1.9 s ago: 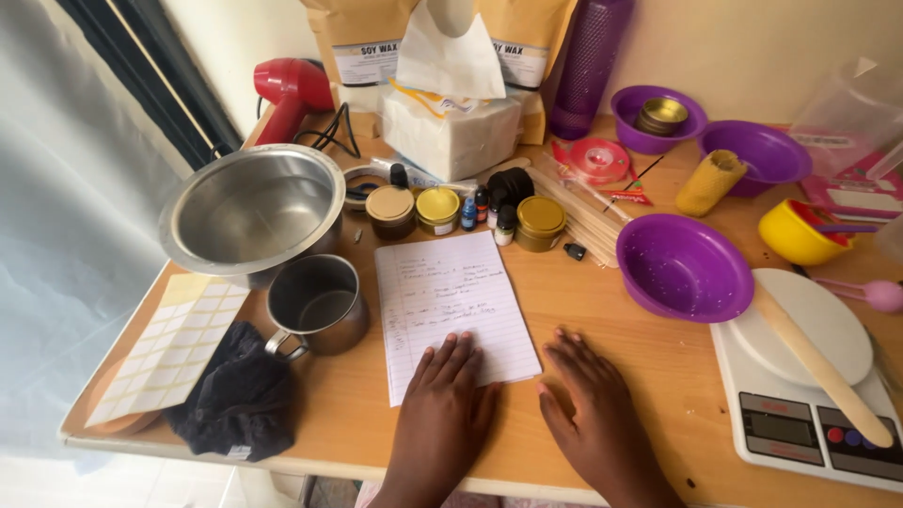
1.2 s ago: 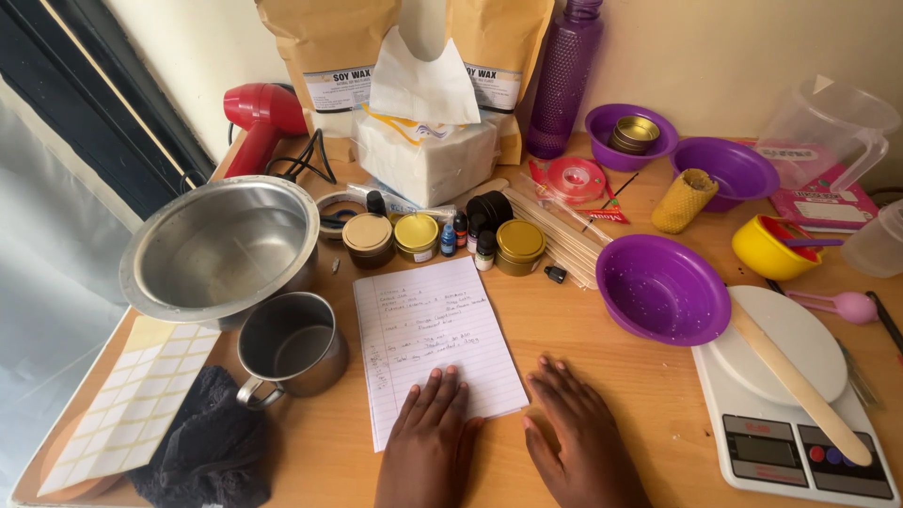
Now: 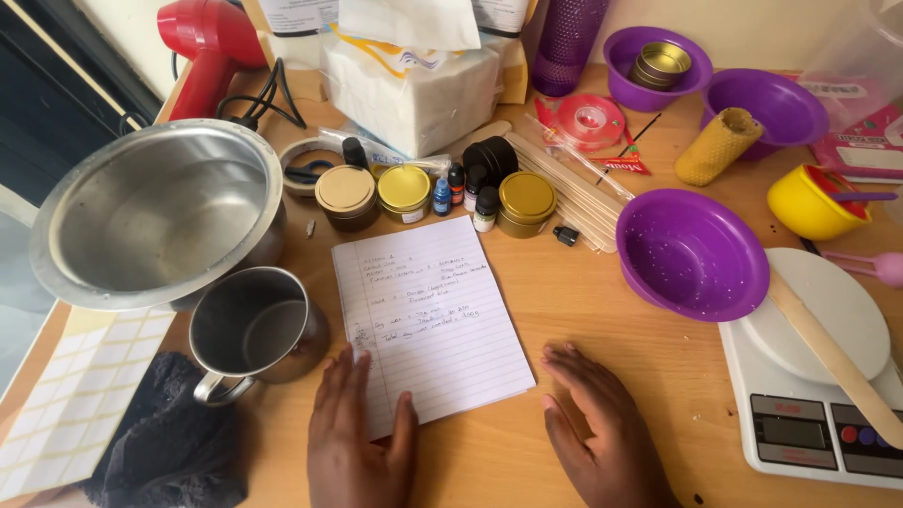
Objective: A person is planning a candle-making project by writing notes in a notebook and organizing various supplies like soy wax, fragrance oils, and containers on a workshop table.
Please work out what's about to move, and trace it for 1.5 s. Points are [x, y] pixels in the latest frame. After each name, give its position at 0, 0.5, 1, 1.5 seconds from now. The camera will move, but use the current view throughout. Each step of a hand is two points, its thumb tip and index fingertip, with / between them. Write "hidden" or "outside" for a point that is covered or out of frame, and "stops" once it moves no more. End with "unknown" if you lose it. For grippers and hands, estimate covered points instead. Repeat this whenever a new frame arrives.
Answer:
lined notebook paper with handwritten notes: [430, 322] [461, 341] [505, 372] [509, 376]
left hand: [407, 396]/[370, 358] [461, 429]/[434, 396] [437, 445]/[454, 443] [447, 439]/[450, 419]
right hand: [548, 405]/[546, 358] [566, 396]/[562, 361] [734, 352]/[716, 336] [716, 288]/[657, 294]

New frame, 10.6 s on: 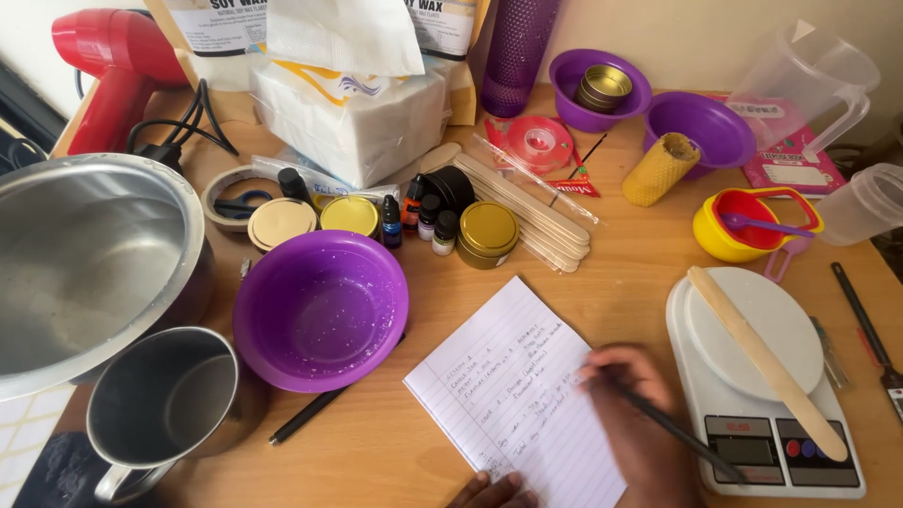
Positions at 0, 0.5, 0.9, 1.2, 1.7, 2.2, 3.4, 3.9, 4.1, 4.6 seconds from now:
black pen: [666, 422] [641, 441] [638, 434] [645, 490] [632, 481] [627, 485] [629, 486] [630, 485] [631, 484] [646, 468]
right hand: [587, 375]/[595, 362] [537, 450]/[566, 446] [549, 434]/[572, 453] [534, 476]/[563, 480] [531, 464]/[566, 479] [534, 461]/[568, 478] [536, 452]/[569, 472] [538, 447]/[573, 471] [538, 445]/[574, 472] [549, 440]/[581, 460]

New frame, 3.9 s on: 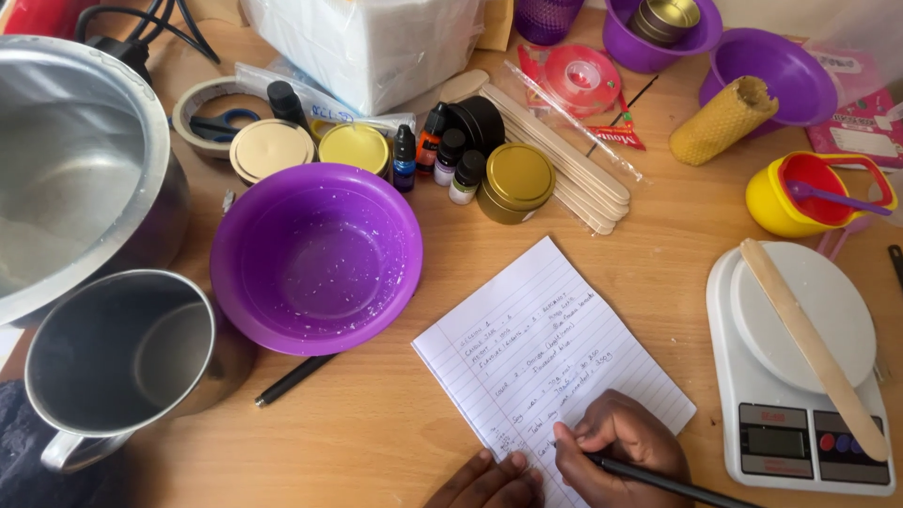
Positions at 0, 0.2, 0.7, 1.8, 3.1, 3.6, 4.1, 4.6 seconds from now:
black pen: [663, 481] [664, 479] [681, 462] [686, 459] [692, 454] [700, 445] stops
right hand: [557, 428]/[597, 460] [557, 427]/[598, 461] [568, 420]/[605, 446] [574, 415]/[612, 439] [582, 406]/[619, 437] [589, 399]/[620, 425] stops

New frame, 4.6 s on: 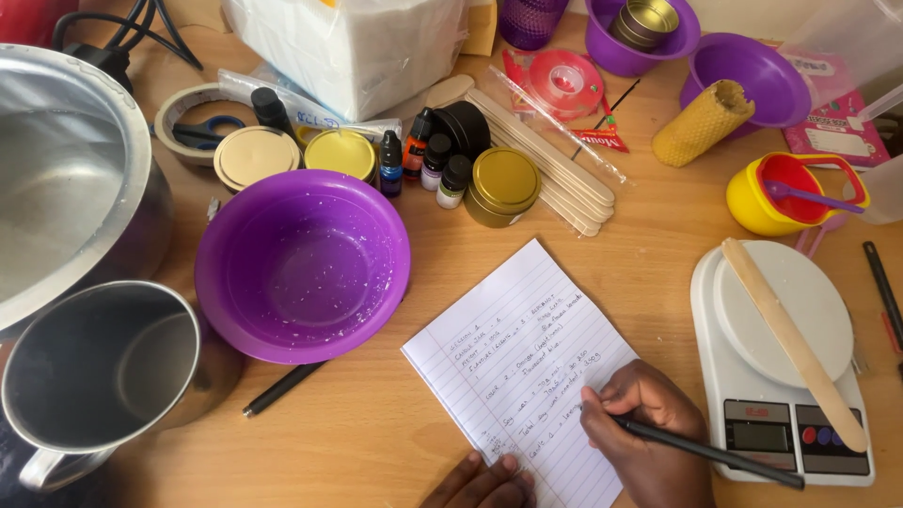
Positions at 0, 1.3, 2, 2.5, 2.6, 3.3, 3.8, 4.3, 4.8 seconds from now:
black pen: [693, 444] [734, 418] [734, 416] [726, 402] [728, 404] [682, 449] [689, 452] stops
left hand: [534, 483]/[532, 476] outside/[541, 495] [539, 484]/[559, 462] [555, 493]/[550, 472] [551, 493]/[549, 476] [541, 493]/[548, 478] [544, 492]/[548, 478] [537, 485]/[550, 476] [548, 496]/[548, 481]
right hand: [584, 395]/[614, 420] [630, 383]/[658, 407] [641, 376]/[655, 393] [628, 363]/[643, 376] [634, 362]/[646, 378] [578, 414]/[620, 441] [584, 416]/[629, 442] [586, 408]/[621, 435] [587, 417]/[637, 446]

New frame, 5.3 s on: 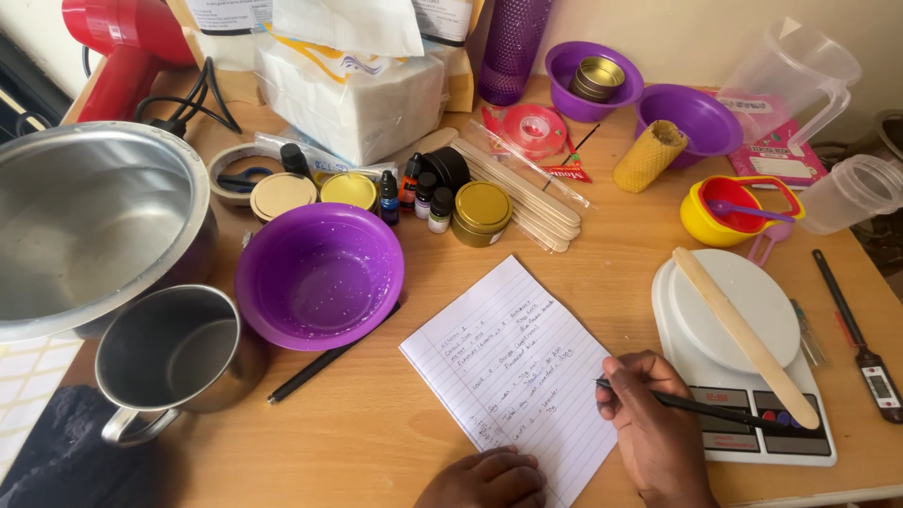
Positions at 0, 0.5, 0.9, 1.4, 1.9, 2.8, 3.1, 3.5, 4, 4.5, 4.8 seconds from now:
black pen: [687, 405] [673, 401] [656, 389] [665, 379] [663, 391] [608, 438] [615, 437] [611, 439] [645, 427] [695, 443] [645, 473]
left hand: [539, 498]/[544, 495] [539, 503]/[532, 498] [533, 498]/[540, 490] [534, 499]/[538, 481] [513, 468]/[509, 476] [502, 464]/[506, 484] [504, 464]/[505, 482] [506, 459]/[508, 482] [522, 476]/[514, 474] [528, 484]/[522, 481] [527, 489]/[524, 481]
right hand: [611, 363]/[619, 381] [588, 376]/[602, 391] [566, 371]/[590, 386] [584, 360]/[606, 382] [575, 373]/[595, 394] [518, 415]/[553, 437] [527, 412]/[562, 436] [523, 413]/[558, 436] [564, 411]/[584, 428] [626, 395]/[629, 405] [535, 453]/[560, 455]

